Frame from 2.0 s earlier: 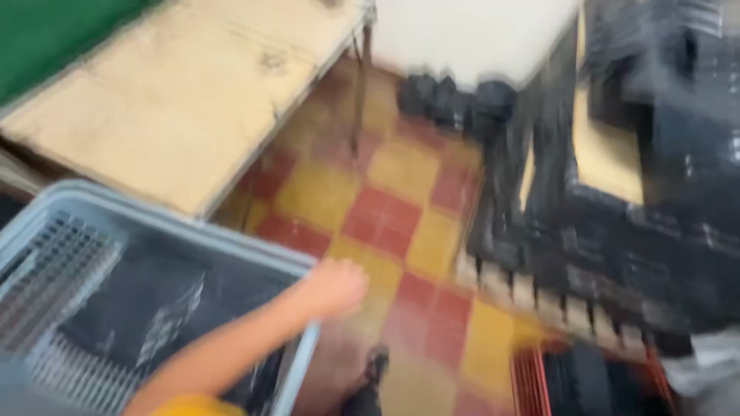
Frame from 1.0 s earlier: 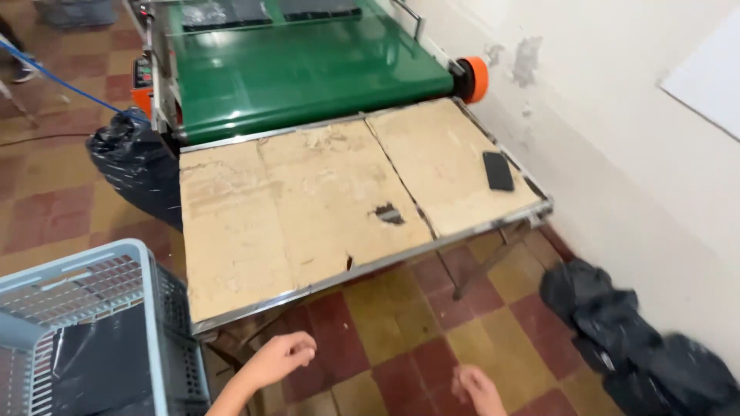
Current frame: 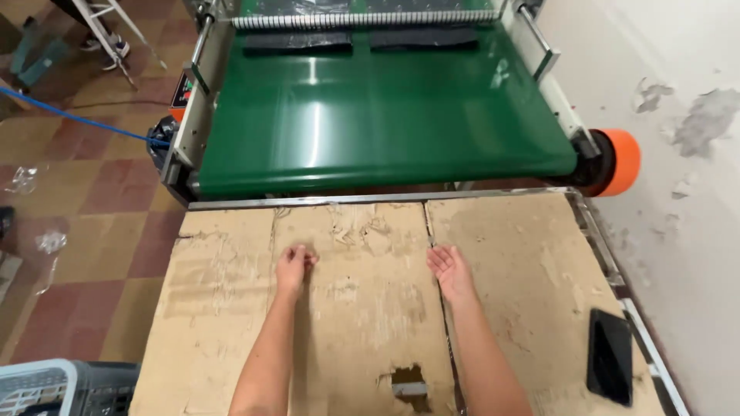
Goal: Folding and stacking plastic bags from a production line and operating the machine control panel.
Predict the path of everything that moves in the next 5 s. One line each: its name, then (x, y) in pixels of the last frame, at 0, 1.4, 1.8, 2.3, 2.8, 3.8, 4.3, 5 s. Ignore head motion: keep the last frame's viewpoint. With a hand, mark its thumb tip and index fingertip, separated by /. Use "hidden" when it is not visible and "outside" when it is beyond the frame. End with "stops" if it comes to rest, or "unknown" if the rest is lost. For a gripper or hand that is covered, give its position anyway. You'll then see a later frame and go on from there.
black plastic bag bundle: (297, 43) (262, 357) (246, 347) (293, 293) (285, 302) (287, 233) (271, 219) (263, 226)
left hand: (302, 251)/(306, 253) outside outside/(203, 387) (201, 371)/(188, 373) (197, 392)/(188, 388) (192, 112)/(170, 108) (192, 85)/(175, 85) (195, 117)/(172, 102)
right hand: (453, 250)/(443, 250) outside (378, 395)/(371, 395) (364, 254)/(369, 257) (356, 244)/(374, 243) (361, 222)/(373, 199) (372, 227)/(383, 205) (356, 225)/(371, 205)

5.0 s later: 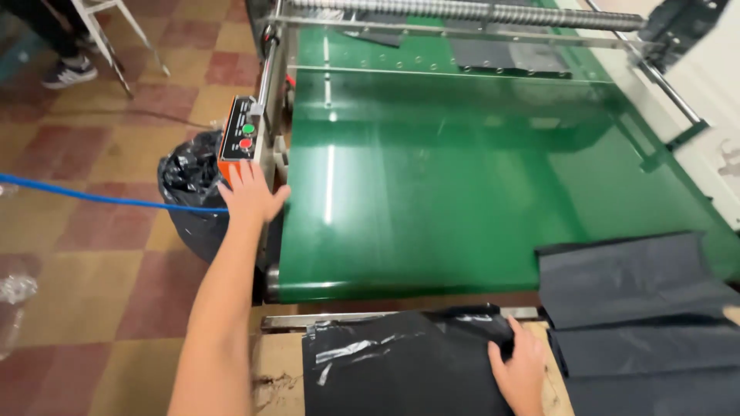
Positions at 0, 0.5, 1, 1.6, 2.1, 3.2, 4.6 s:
black plastic bag bundle: (405, 367) outside outside outside outside outside outside
black plastic bag bundle: (642, 329) (642, 329) (642, 329) (642, 329) (642, 329) outside outside
left hand: (290, 187)/(257, 161) outside outside outside outside outside unknown
right hand: (493, 344)/(511, 318) (495, 325)/(505, 314) outside outside outside outside outside

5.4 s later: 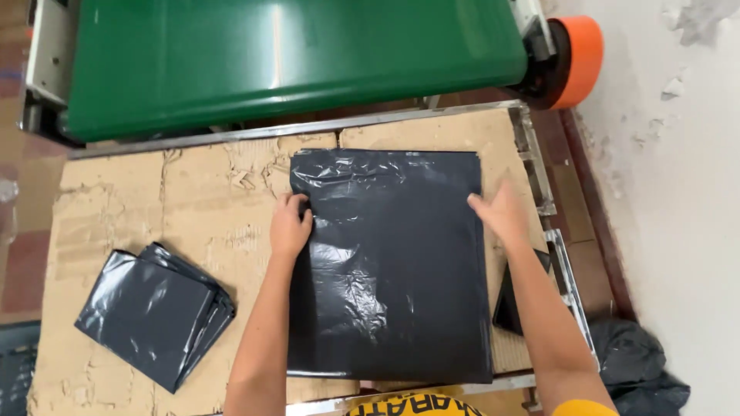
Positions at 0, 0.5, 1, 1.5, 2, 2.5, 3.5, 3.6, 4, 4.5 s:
black plastic bag bundle: (155, 315) (155, 315) (155, 315) (155, 315) (155, 315) (155, 315) (193, 303) (183, 317) (202, 296) (200, 296)
black plastic bag bundle: (388, 263) (377, 255) (392, 320) (382, 345) (436, 365) (433, 374) (256, 316) (204, 309) (142, 311) (111, 340)
left hand: (308, 212)/(306, 199) (335, 223)/(366, 235) (310, 255)/(320, 251) (348, 379)/(346, 376) (413, 292)/(389, 328) (415, 316)/(410, 303) (153, 272)/(150, 264) (148, 269)/(144, 259) (85, 283)/(106, 283) (158, 258)/(156, 245)
right hand: (466, 194)/(495, 181) (458, 193)/(459, 179) (506, 360)/(487, 353) (392, 404)/(387, 359) (473, 396)/(462, 390) (511, 381)/(529, 356) (324, 291)/(327, 283) (274, 272)/(275, 258) (211, 262)/(210, 255) (173, 378)/(159, 355)

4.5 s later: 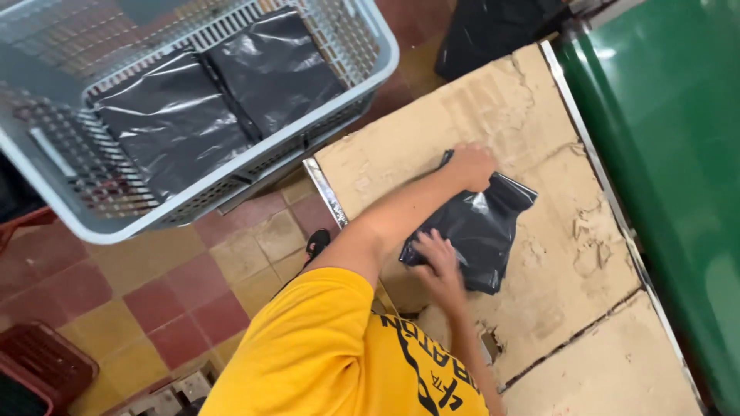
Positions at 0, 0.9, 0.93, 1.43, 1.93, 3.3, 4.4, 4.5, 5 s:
black plastic bag bundle: (468, 235) (170, 84) (172, 86) (270, 121) (256, 96) hidden hidden hidden hidden
black plastic bag bundle: (474, 229) (169, 75) (171, 79) (263, 114) (238, 81) hidden hidden hidden hidden
left hand: (487, 181)/(492, 168) outside outside outside outside outside outside outside outside
right hand: (418, 262)/(427, 237) (188, 61)/(192, 44) (186, 65)/(190, 46) (258, 114)/(271, 110) (219, 118)/(199, 69) (260, 15)/(279, 28) outside outside outside/(727, 20)

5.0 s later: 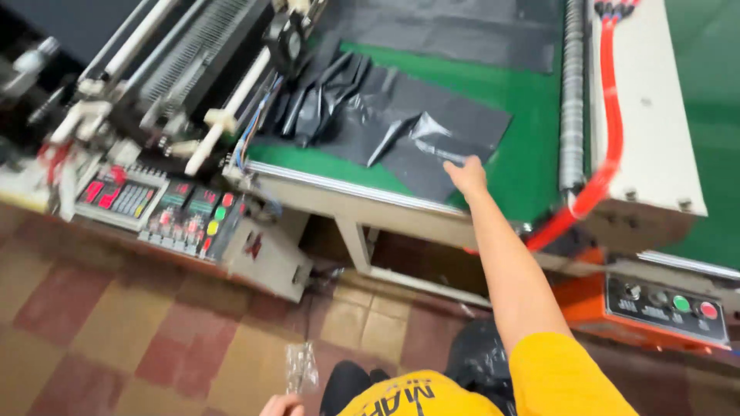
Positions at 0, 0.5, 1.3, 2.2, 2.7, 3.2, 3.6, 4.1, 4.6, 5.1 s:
wrinkled black plastic bags: (387, 121) (414, 117) (465, 91) (459, 98) (483, 87) (479, 95) (476, 93) (495, 85) (438, 92) (462, 93)
left hand: (303, 402)/(306, 406) (368, 184)/(365, 183) (460, 131)/(449, 134) (416, 139)/(411, 138) (366, 151)/(361, 148) (385, 129)/(377, 124) (367, 123)/(356, 119) (344, 113)/(338, 118) (376, 109)/(365, 96) (397, 88)/(380, 77)
right hand: (446, 164)/(465, 165) (528, 145)/(544, 124) (432, 92)/(425, 104) (582, 140)/(584, 134) (609, 136)/(609, 133) (594, 129)/(600, 125) (606, 136)/(609, 134) (625, 142)/(628, 142) (490, 107)/(503, 85) (501, 102)/(517, 76)

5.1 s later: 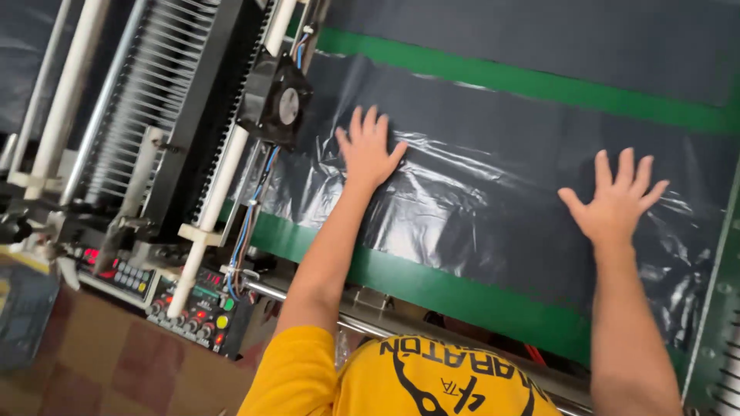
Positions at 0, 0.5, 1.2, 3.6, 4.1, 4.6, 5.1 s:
wrinkled black plastic bags: (491, 191) (486, 194) (470, 201) hidden hidden hidden hidden
left hand: (407, 146)/(387, 120) (348, 136)/(320, 108) (350, 137)/(324, 107) outside outside outside outside
right hand: (560, 191)/(600, 153) (562, 183)/(610, 140) (543, 199)/(595, 164) unknown

